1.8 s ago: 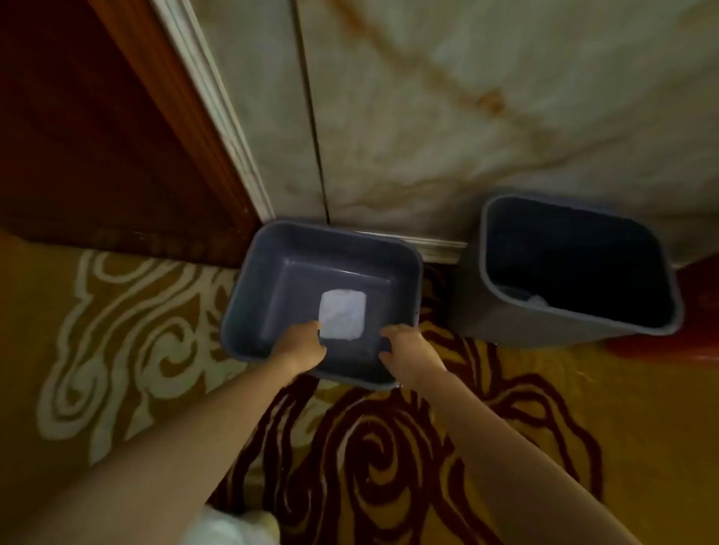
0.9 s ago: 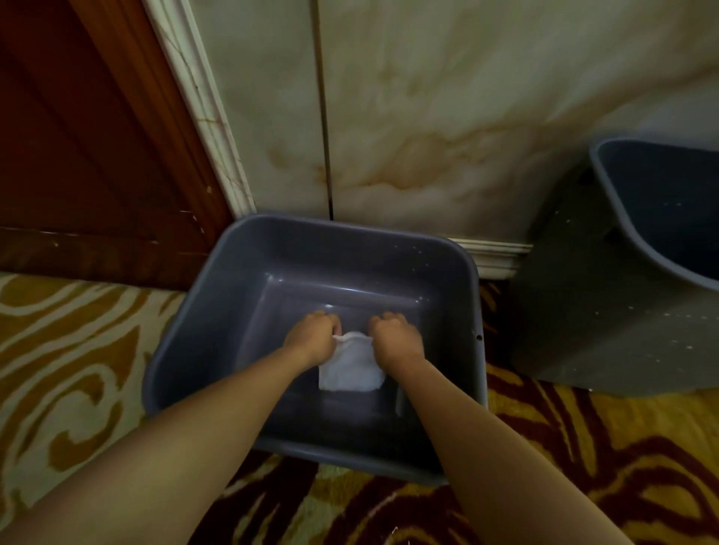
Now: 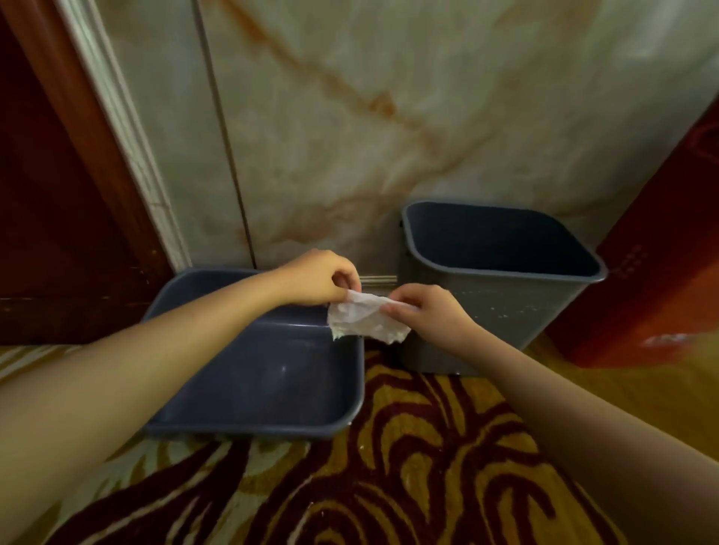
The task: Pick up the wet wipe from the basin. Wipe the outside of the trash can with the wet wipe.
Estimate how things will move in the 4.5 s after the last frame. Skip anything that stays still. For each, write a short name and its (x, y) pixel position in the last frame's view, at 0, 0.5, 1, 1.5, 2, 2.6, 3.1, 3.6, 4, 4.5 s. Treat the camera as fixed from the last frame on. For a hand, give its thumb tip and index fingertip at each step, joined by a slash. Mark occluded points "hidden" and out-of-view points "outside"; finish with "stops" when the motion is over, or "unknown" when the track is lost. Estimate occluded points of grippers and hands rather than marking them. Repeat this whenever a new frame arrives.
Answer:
white wet wipe: (366, 318) (523, 390) (562, 375) (595, 264) (577, 261) (577, 346) (546, 304) (567, 406) (567, 402) (540, 368)
gray plastic trash can: (489, 281) (489, 281) (464, 303) (471, 350) (462, 337) (457, 327) (470, 332) (455, 323) stops
left hand: (355, 297)/(360, 296) (513, 271)/(512, 249) (523, 262)/(498, 269) (523, 258)/(511, 271) (524, 262)/(519, 276) (518, 254)/(515, 270) (524, 243)/(502, 262) (528, 244)/(511, 266) (528, 243)/(515, 263) (521, 243)/(512, 263)
right hand: (383, 306)/(383, 314) (513, 347)/(504, 359) (584, 345)/(565, 347) (551, 253)/(542, 235) (535, 274)/(554, 245) (541, 340)/(554, 318) (493, 322)/(510, 285) (539, 401)/(553, 383) (576, 401)/(589, 386) (529, 378)/(535, 364)

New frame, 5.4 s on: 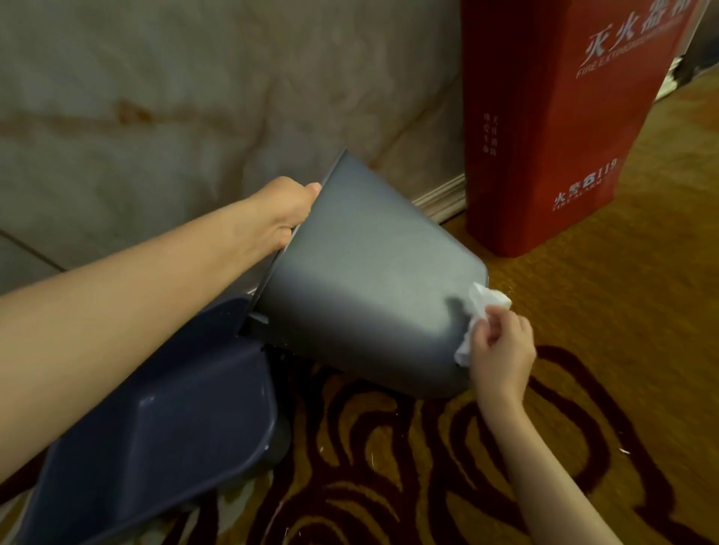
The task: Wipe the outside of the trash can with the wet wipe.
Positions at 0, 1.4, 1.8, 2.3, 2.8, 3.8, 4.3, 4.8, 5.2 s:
white wet wipe: (480, 315) (408, 195) (398, 213) (429, 240) (371, 232) (401, 199) (461, 230) (438, 232) (413, 196)
gray plastic trash can: (365, 281) (402, 239) (405, 239) (402, 230) (407, 226) (401, 232) (407, 245) (405, 240) (401, 237)
left hand: (322, 184)/(323, 204) (362, 178)/(387, 169) (359, 166)/(385, 162) (359, 162)/(379, 155) (361, 152)/(369, 152) (349, 149)/(370, 150) (351, 149)/(373, 150) (383, 106)/(398, 129) (368, 187)/(397, 183)
right hand: (483, 316)/(482, 308) (420, 207)/(414, 184) (401, 233)/(399, 222) (430, 255)/(429, 237) (356, 249)/(377, 207) (399, 221)/(400, 188) (462, 232)/(460, 208) (439, 268)/(440, 208) (422, 234)/(415, 174)

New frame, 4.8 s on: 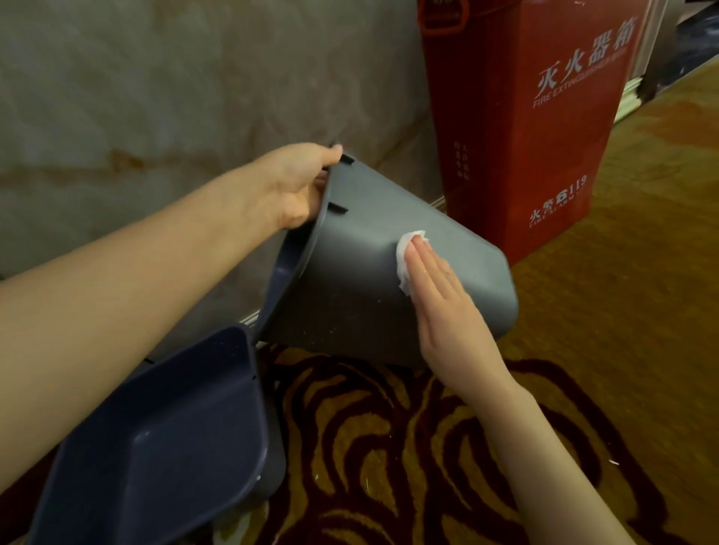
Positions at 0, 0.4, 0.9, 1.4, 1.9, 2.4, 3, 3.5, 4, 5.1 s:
white wet wipe: (409, 258) (384, 226) (466, 252) (356, 229) (300, 247) (306, 243) (412, 307) (249, 306) (388, 329) (410, 318)
gray plastic trash can: (380, 267) (373, 266) (364, 279) (348, 282) (319, 293) (295, 311) (290, 313) (297, 311) (268, 304) (274, 304)
left hand: (350, 147)/(365, 168) (340, 222)/(366, 217) (326, 206)/(345, 215) (324, 186)/(327, 204) (271, 172)/(268, 187) (275, 186)/(291, 200) (260, 238)/(278, 222) (261, 238)/(273, 224) (244, 333)/(265, 298) (258, 302)/(284, 292)
right hand: (413, 292)/(408, 237) (396, 260)/(384, 207) (462, 280)/(469, 238) (360, 264)/(357, 217) (312, 276)/(297, 235) (309, 260)/(300, 220) (408, 316)/(410, 293) (254, 337)/(244, 296) (387, 344)/(389, 317) (411, 329)/(404, 314)

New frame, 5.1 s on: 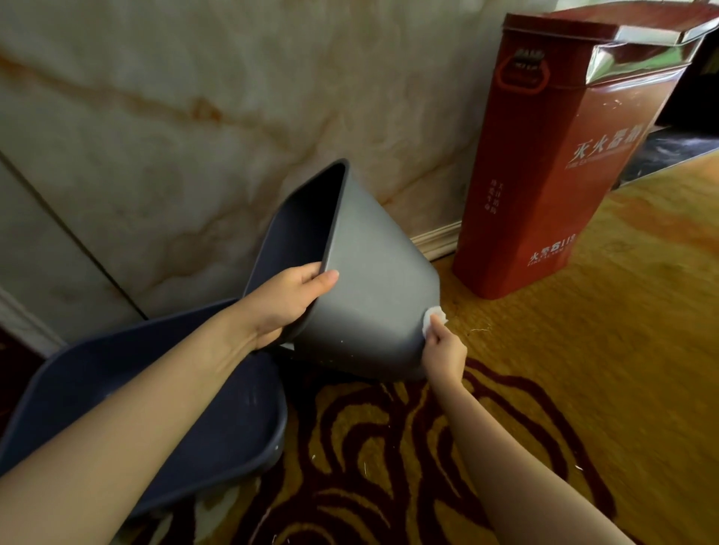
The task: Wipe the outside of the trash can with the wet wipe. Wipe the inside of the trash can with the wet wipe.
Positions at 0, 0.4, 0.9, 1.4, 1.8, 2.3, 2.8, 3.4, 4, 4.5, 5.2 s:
white wet wipe: (434, 320) (359, 279) (409, 257) (418, 270) (466, 316) (387, 270) (450, 311) (438, 322) (412, 288) (436, 242) (412, 299)
gray plastic trash can: (346, 279) (354, 270) (350, 266) (362, 272) (368, 282) (365, 272) (360, 267) (363, 264) (359, 254) (359, 235) (351, 238)
left hand: (336, 273)/(355, 270) (362, 256)/(379, 261) (336, 321)/(356, 308) (357, 287)/(375, 269) (366, 273)/(384, 259) (376, 244)/(393, 248) (376, 239)/(393, 238) (378, 232)/(397, 233) (391, 207)/(385, 213) (350, 272)/(364, 239) (330, 264)/(327, 269)
right hand: (434, 330)/(427, 316) (349, 309)/(360, 267) (410, 276)/(417, 248) (412, 291)/(426, 262) (465, 332)/(464, 312) (383, 299)/(392, 263) (447, 323)/(451, 303) (428, 338)/(440, 318) (402, 304)/(419, 277) (438, 247)/(438, 231) (422, 289)/(426, 287)

